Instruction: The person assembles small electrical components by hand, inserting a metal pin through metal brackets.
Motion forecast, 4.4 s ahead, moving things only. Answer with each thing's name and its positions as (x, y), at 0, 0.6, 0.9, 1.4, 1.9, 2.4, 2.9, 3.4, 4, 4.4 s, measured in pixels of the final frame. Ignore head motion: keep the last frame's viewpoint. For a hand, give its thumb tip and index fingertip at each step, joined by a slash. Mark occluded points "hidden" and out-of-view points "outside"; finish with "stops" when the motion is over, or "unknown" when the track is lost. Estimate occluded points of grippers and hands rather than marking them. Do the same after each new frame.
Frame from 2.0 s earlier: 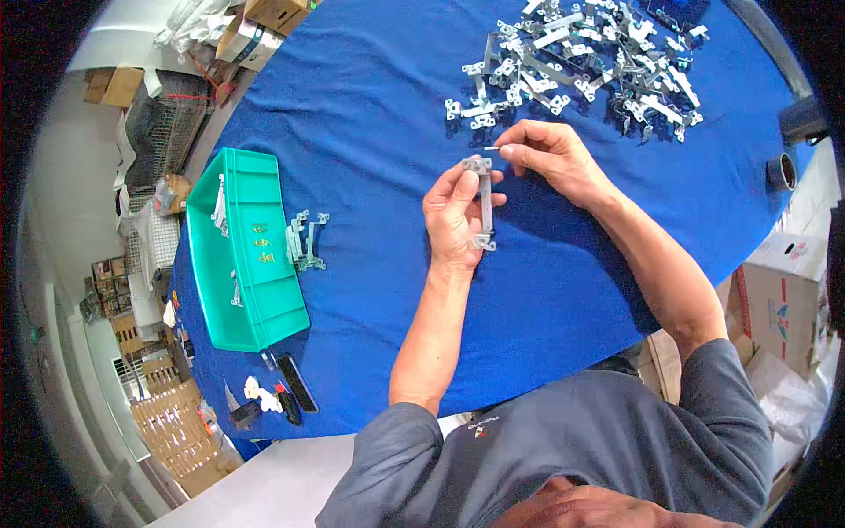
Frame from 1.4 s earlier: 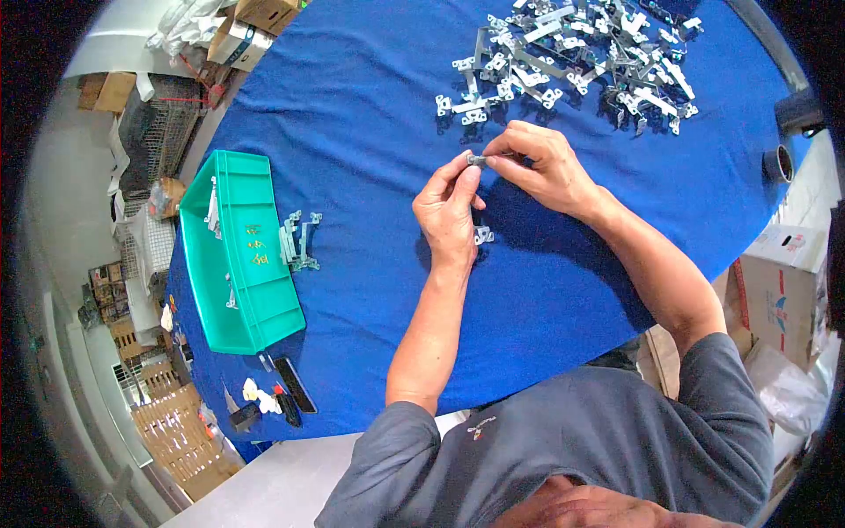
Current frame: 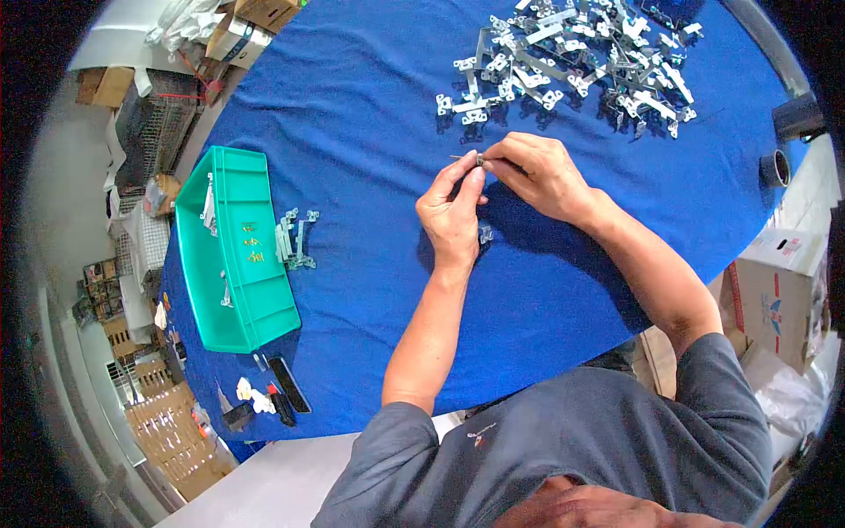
silver metal bracket: (481, 201) (475, 208) (475, 209) (476, 208) (471, 189) (457, 168) (471, 199) stops
thin metal pin: (467, 157) hidden hidden hidden hidden hidden (490, 140) (489, 142) (489, 150) (485, 151)
left hand: (479, 171)/(470, 153) (477, 173)/(477, 155) (476, 176)/(477, 155) (480, 172)/(468, 161) (446, 161)/(466, 155) (435, 173)/(419, 150) (464, 165)/(456, 146) (464, 164)/(461, 148) (471, 169)/(465, 150) (471, 166)/(467, 148)
right hand: (493, 168)/(493, 156) (492, 158)/(470, 158) (496, 148)/(478, 154) (490, 174)/(480, 141) (496, 150)/(489, 136) (496, 157)/(495, 149) (499, 142)/(498, 140) (497, 143)/(493, 139) (494, 153)/(495, 150) (492, 161)/(492, 151)

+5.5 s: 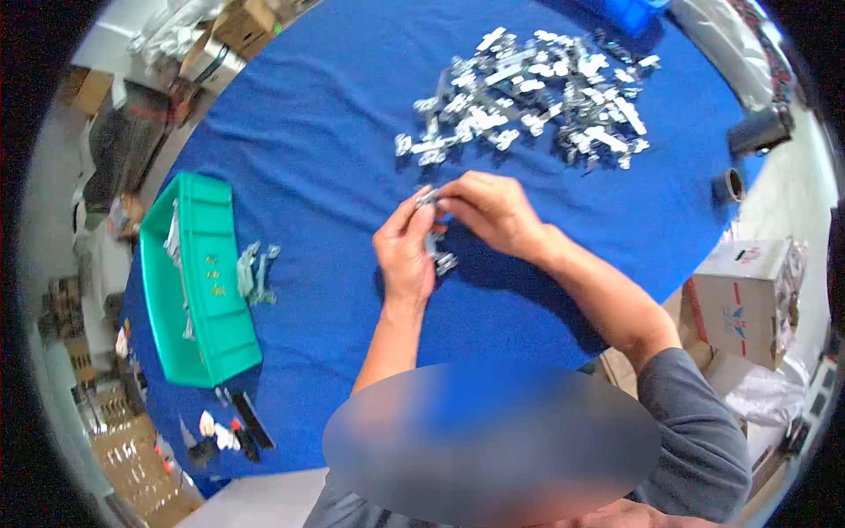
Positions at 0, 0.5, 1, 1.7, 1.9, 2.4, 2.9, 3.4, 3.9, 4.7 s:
right hand: (448, 206)/(447, 198) (444, 207)/(427, 187) (450, 192)/(442, 177) (450, 190)/(444, 183) (447, 198)/(440, 186) (445, 203)/(432, 180) (440, 222)/(425, 178) (445, 212)/(429, 191) (448, 208)/(444, 202) (453, 197)/(442, 192)

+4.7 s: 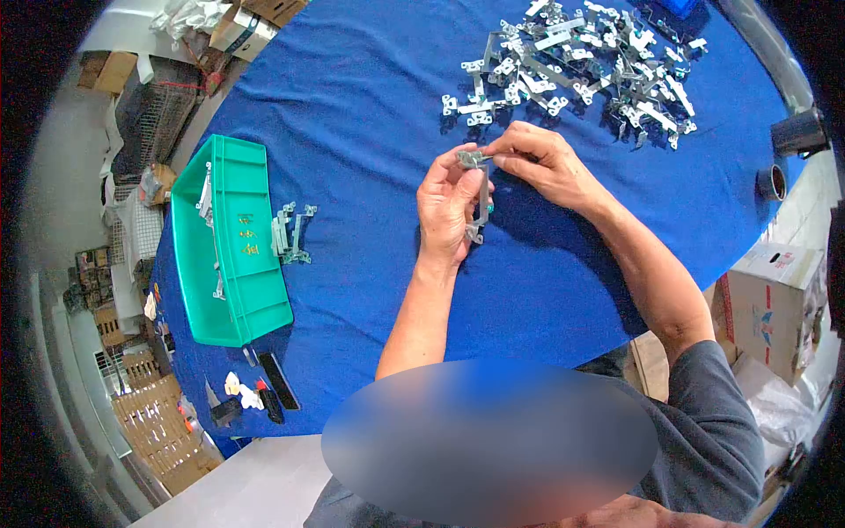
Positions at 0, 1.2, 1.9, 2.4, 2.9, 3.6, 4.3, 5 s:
silver metal bracket: (483, 198) (467, 199) (475, 202) (480, 202) (475, 201) (483, 207) (489, 196) (426, 193)
left hand: (476, 173)/(474, 149) (459, 168)/(465, 152) (468, 171)/(473, 151) (474, 172)/(481, 152) (467, 170)/(467, 147) (481, 176)/(479, 150) (486, 173)/(485, 158) (418, 174)/(412, 160)
right hand: (502, 160)/(490, 153) (502, 155)/(500, 147) (499, 160)/(499, 153) (497, 163)/(500, 155) (499, 166)/(501, 163) (497, 171)/(497, 160) (501, 159)/(507, 152) (507, 144)/(505, 141)

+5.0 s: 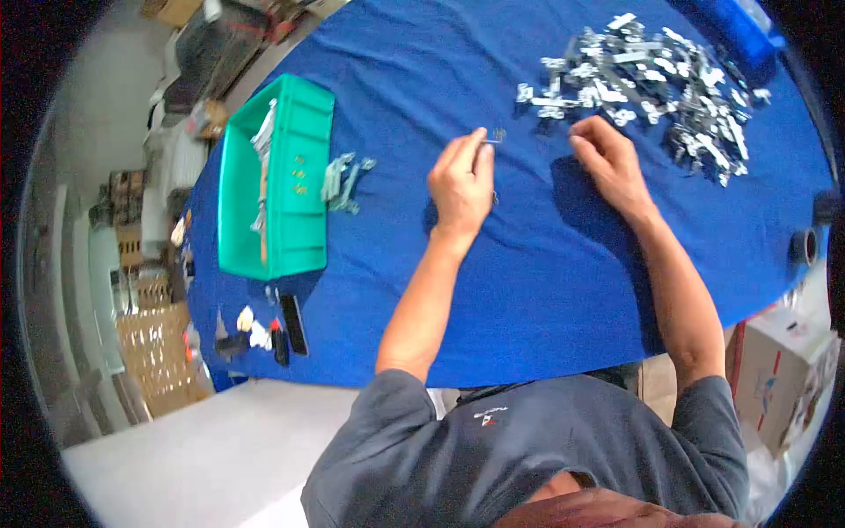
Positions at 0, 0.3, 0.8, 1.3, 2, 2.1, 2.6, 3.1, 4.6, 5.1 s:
silver metal bracket: (492, 166) (379, 165) (347, 173) (343, 180) stops
silver metal bracket: hidden hidden hidden hidden (650, 74) (648, 74) (603, 42) (532, 154) (526, 189) (529, 186)
left hand: (486, 149)/(482, 135) (373, 167)/(373, 156) (341, 181)/(329, 154) (458, 100)/(450, 76) (649, 79)/(641, 68) (653, 78)/(649, 67) (610, 19)/(616, 20) (511, 109)/(530, 102) (534, 155)/(538, 139) (536, 154)/(542, 139)

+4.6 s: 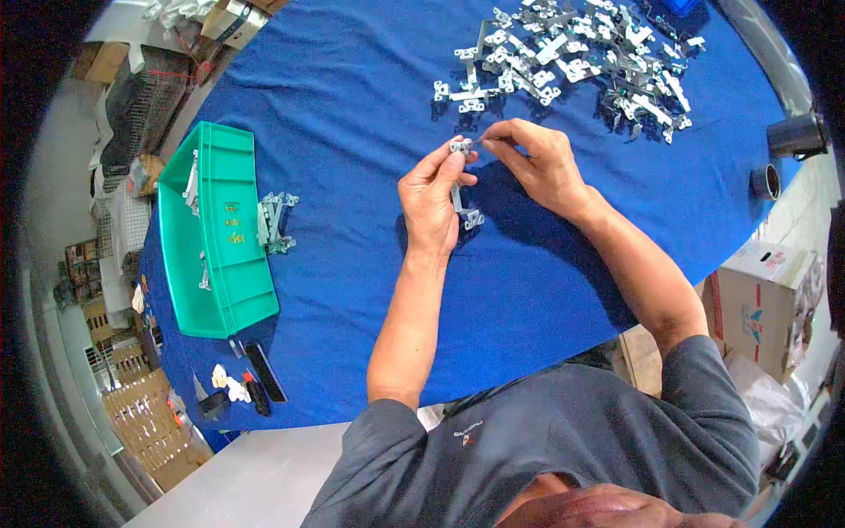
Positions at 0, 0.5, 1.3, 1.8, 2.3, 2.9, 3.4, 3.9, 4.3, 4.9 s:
left hand: (459, 155)/(461, 138) (461, 154)/(465, 137) (458, 155)/(464, 138) (452, 156)/(469, 140) (457, 155)/(472, 138) (451, 157)/(465, 144) (438, 157)/(454, 142) (461, 156)/(460, 138) stops
right hand: (492, 147)/(491, 136) (491, 148)/(488, 139) (486, 165)/(475, 135) (479, 158)/(471, 146) (481, 151)/(475, 145) (489, 146)/(478, 146) (490, 141)/(483, 141) (493, 145)/(492, 136) (489, 149)/(493, 143) (488, 154)/(493, 144)

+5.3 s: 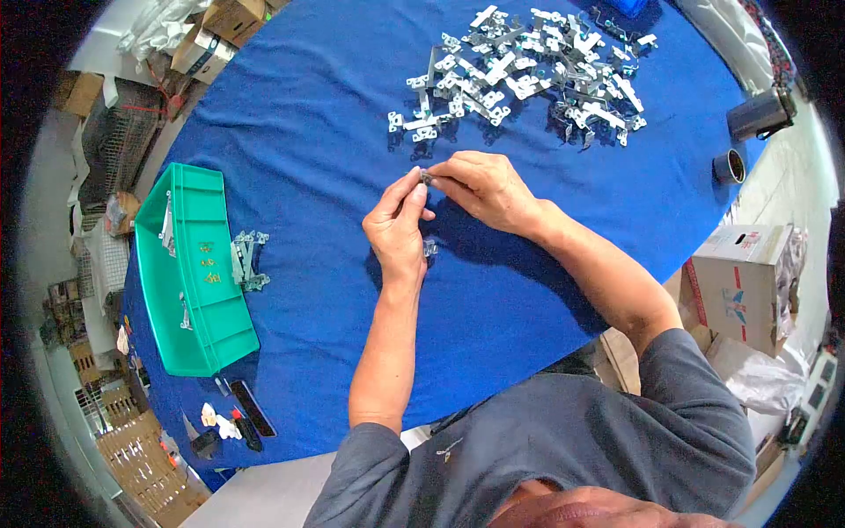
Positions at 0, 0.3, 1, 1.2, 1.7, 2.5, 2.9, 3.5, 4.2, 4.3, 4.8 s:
thin metal pin: (430, 176) hidden hidden hidden hidden hidden hidden (439, 148) (430, 170) stops
silver metal bracket: (425, 215) (422, 222) (424, 224) (426, 221) (422, 216) (425, 212) (416, 178) (422, 217) stops
left hand: (420, 188)/(414, 169) (423, 193)/(419, 173) (431, 196)/(431, 177) (433, 194)/(433, 170) (426, 196)/(428, 172) (423, 191)/(428, 175) (390, 190)/(374, 158) (400, 184)/(397, 164) (412, 183)/(413, 166) stops
right hand: (441, 185)/(437, 176) (435, 191)/(423, 160) (434, 195)/(424, 175) (437, 184)/(428, 165) (437, 190)/(432, 161) (443, 173)/(439, 160) (444, 164)/(447, 162) (448, 156)/(438, 148) (439, 170)/(432, 164) stops

